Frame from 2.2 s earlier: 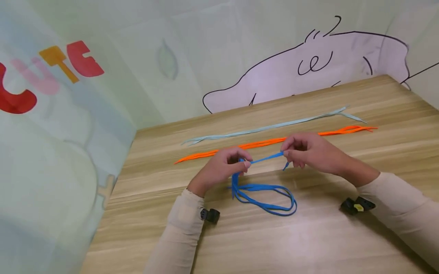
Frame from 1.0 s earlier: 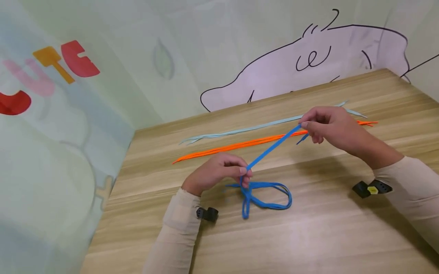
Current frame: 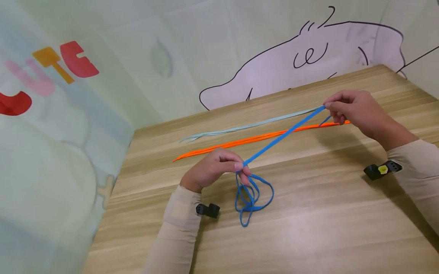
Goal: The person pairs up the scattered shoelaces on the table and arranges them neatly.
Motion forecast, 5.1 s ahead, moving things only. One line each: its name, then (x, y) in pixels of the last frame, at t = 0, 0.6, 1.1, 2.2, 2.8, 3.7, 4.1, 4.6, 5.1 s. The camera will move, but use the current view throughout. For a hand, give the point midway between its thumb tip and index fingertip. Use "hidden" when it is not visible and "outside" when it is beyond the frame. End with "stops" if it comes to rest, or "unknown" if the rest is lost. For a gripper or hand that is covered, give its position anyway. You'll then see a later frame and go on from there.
blue shoelace: (261, 152) (259, 133) (267, 131) (275, 151) (278, 155) stops
left hand: (236, 169) (196, 151) (183, 144) (186, 170) (187, 171) (188, 165) (224, 168) (230, 174) (227, 175)
right hand: (314, 107) (325, 117) (336, 119) (349, 131) (356, 133) (357, 133) (358, 130) (360, 122) (356, 117)

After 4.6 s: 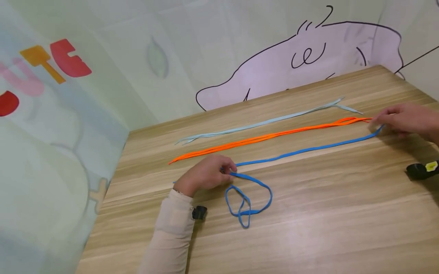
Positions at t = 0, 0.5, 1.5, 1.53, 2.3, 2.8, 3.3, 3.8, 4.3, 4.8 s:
blue shoelace: (248, 212) (248, 212) (247, 212) (247, 212) (247, 212) (248, 211) (250, 204) (253, 200) (253, 192) (257, 170)
left hand: (227, 176) (224, 178) (226, 166) (226, 166) (240, 161) (244, 161) (231, 184) (230, 183) (201, 160) (175, 157)
right hand: (359, 123) (355, 118) (312, 127) (309, 128) (260, 150) (249, 164) (260, 146) (269, 139) (290, 128) (315, 113)

